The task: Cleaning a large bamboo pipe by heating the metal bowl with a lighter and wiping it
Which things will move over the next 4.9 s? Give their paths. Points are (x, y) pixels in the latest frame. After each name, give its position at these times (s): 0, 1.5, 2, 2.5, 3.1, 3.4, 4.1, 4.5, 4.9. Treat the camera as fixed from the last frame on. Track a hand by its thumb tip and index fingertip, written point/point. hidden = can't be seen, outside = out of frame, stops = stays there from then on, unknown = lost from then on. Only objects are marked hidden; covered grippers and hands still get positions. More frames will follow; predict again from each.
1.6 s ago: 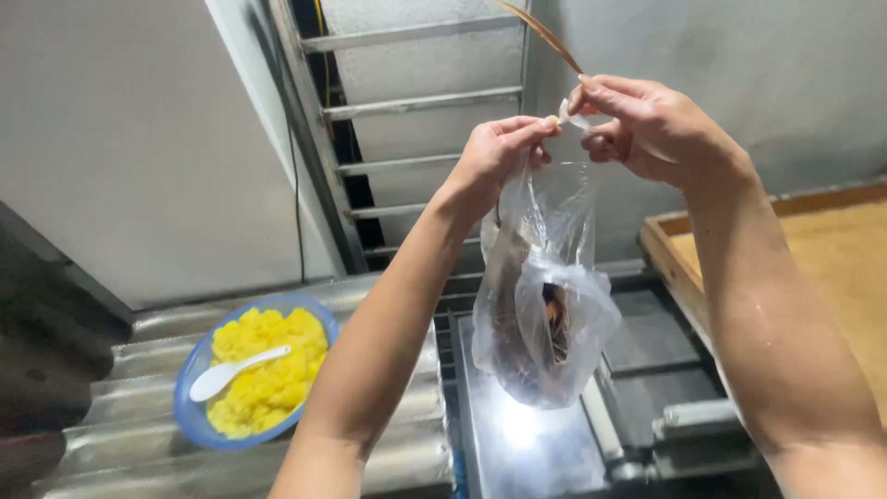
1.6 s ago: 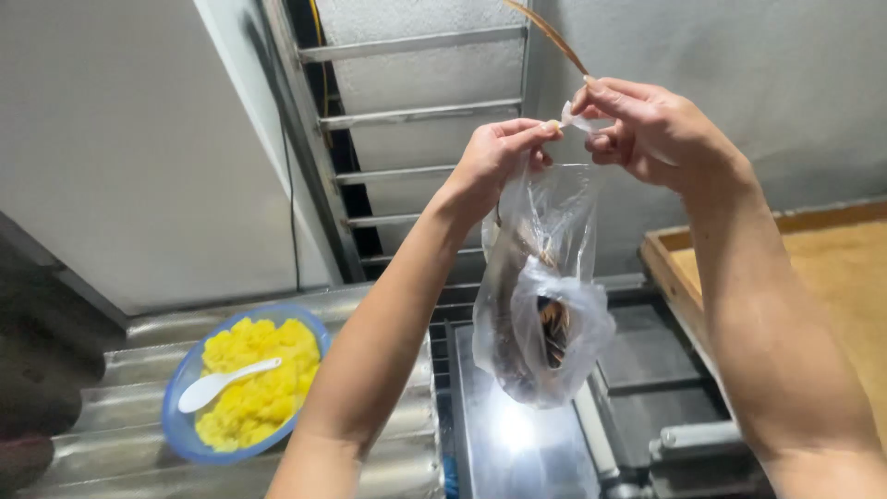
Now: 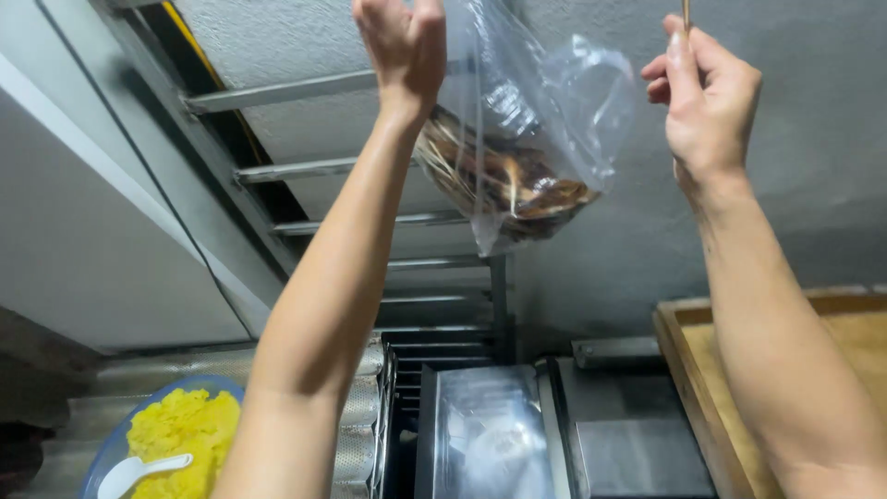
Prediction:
thin brown feather: (686, 14) outside outside outside outside outside outside outside outside
right hand: (675, 32)/(655, 25) outside outside outside outside outside outside outside outside

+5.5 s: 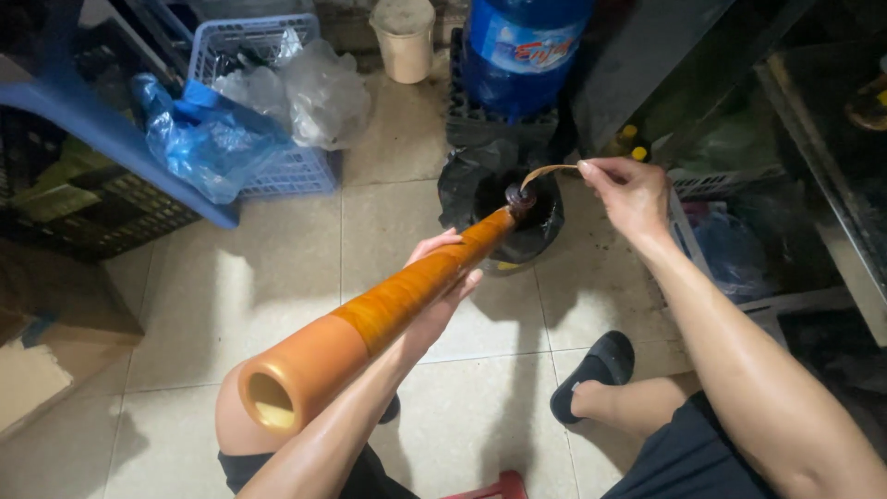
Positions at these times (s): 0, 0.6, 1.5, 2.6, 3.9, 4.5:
thin brown feather: (557, 166) (549, 173) (544, 167) (541, 176) (533, 178) (534, 178)
right hand: (585, 167)/(586, 160) (573, 176)/(576, 171) (563, 155)/(573, 165) (557, 162)/(565, 164) (547, 168)/(551, 168) (543, 170)/(543, 165)

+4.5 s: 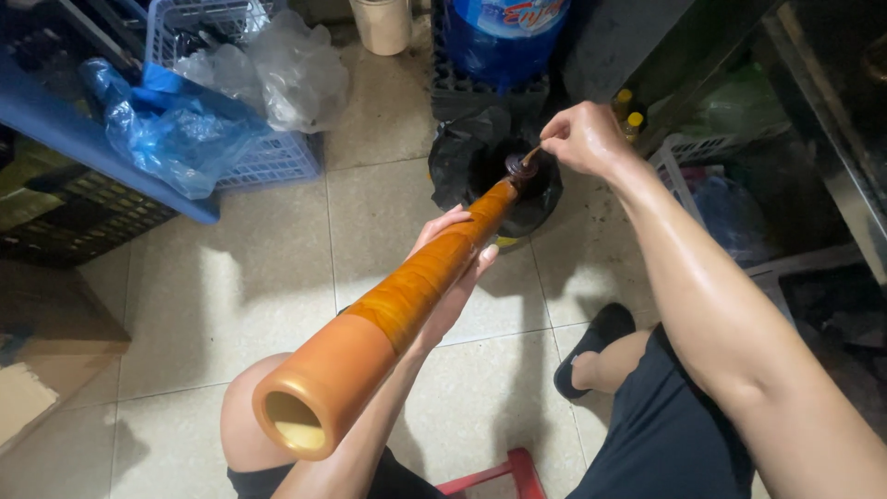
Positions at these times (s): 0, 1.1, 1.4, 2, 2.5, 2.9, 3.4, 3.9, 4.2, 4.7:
large bamboo pipe: (419, 284) (424, 291) (428, 290) (431, 281) (427, 274) (416, 273) (414, 260) (410, 261) (420, 271) (432, 279)
left hand: (493, 250)/(465, 215) (503, 252)/(476, 220) (504, 252)/(475, 217) (502, 243)/(475, 213) (502, 237)/(473, 206) (499, 235)/(469, 208) (490, 230)/(464, 202) (496, 230)/(467, 207) (504, 236)/(474, 208) (515, 240)/(486, 209)
right hand: (543, 142)/(543, 137) (527, 142)/(544, 158) (523, 140)/(545, 165) (524, 157)/(539, 171) (530, 161)/(526, 151) (526, 156)/(535, 158) (541, 119)/(554, 127) (531, 149)/(542, 157) (523, 144)/(542, 160) (528, 151)/(542, 168)

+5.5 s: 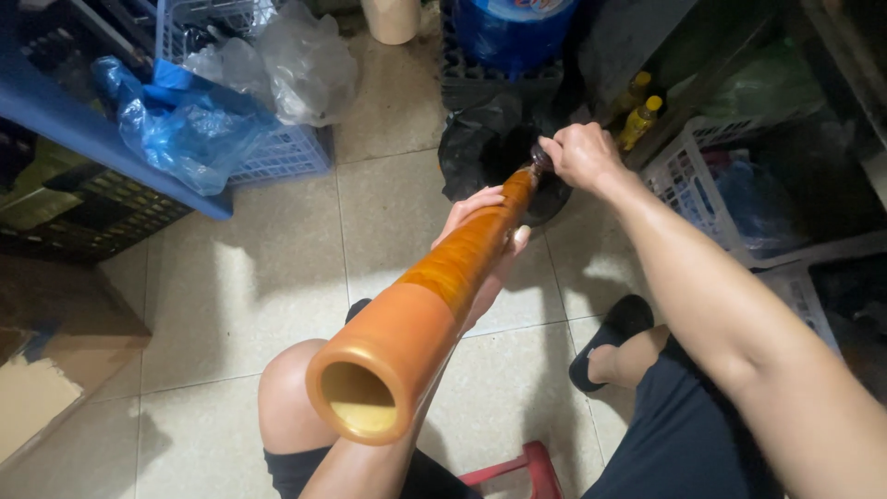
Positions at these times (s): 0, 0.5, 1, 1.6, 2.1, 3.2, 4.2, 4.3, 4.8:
large bamboo pipe: (448, 270) (443, 268) (439, 258) (441, 260) (450, 264) (443, 261) (436, 256) (441, 259) (442, 260)

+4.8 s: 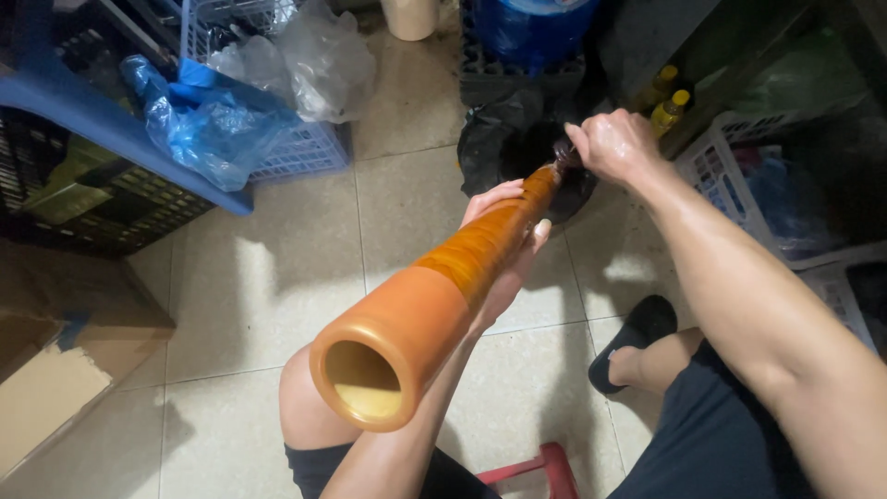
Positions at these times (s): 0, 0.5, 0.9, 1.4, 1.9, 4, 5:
thin brown feather: hidden hidden (582, 131) (599, 113) (601, 125) hidden hidden
large bamboo pipe: (463, 259) (461, 258) (462, 249) (446, 242) (418, 256) (624, 71) (661, 88)
left hand: (553, 222)/(521, 189) (551, 220)/(518, 186) (536, 217)/(512, 188) (527, 212)/(499, 182) (507, 207)/(473, 178) (647, 92)/(610, 54) (687, 103)/(676, 29)
right hand: (568, 134)/(590, 148) (569, 137)/(586, 152) (605, 97)/(632, 118) (645, 72)/(674, 102) (619, 95)/(642, 125) outside outside

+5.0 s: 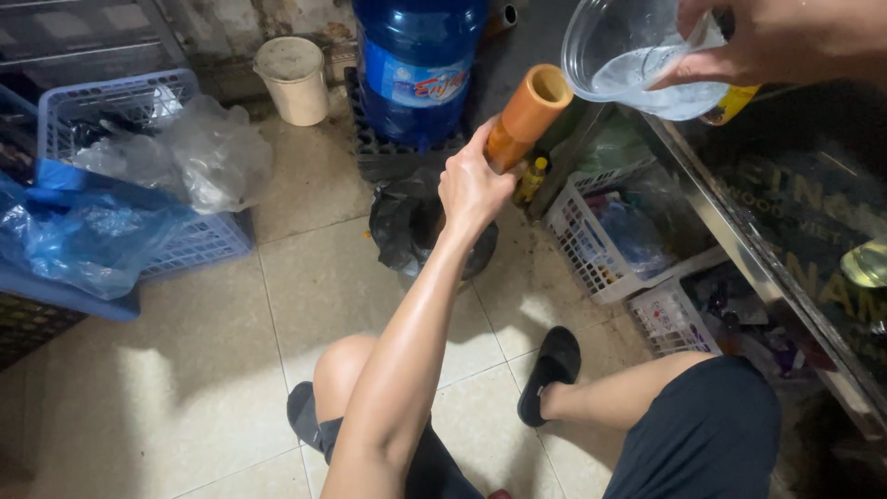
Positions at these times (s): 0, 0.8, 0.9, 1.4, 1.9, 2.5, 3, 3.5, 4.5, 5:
large bamboo pipe: (496, 159) (496, 159) (495, 161) (448, 185) (417, 235) (377, 250) (394, 235) (399, 229) stops
clear plastic cup of water: (644, 55) (642, 54) (631, 68) (745, 120) (786, 142) (810, 138) stops
clear zip pouch with red label: hidden hidden hidden hidden hidden hidden outside outside (536, 217) (530, 219)
left hand: (520, 167)/(501, 116) (519, 169)/(499, 113) (517, 172)/(498, 115) (467, 198)/(442, 175) (445, 238)/(424, 224) (420, 243)/(387, 225) (432, 236)/(400, 221) (487, 274)/(474, 260) (513, 203)/(507, 199) (505, 205)/(505, 213)
right hand: (671, 85)/(693, 35) (665, 75)/(663, 29) (668, 84)/(663, 31) (762, 101)/(808, 119) (798, 130)/(805, 120) (598, 195)/(603, 209) (849, 260)/(834, 259) outside (519, 208)/(514, 202) (504, 229)/(507, 221)

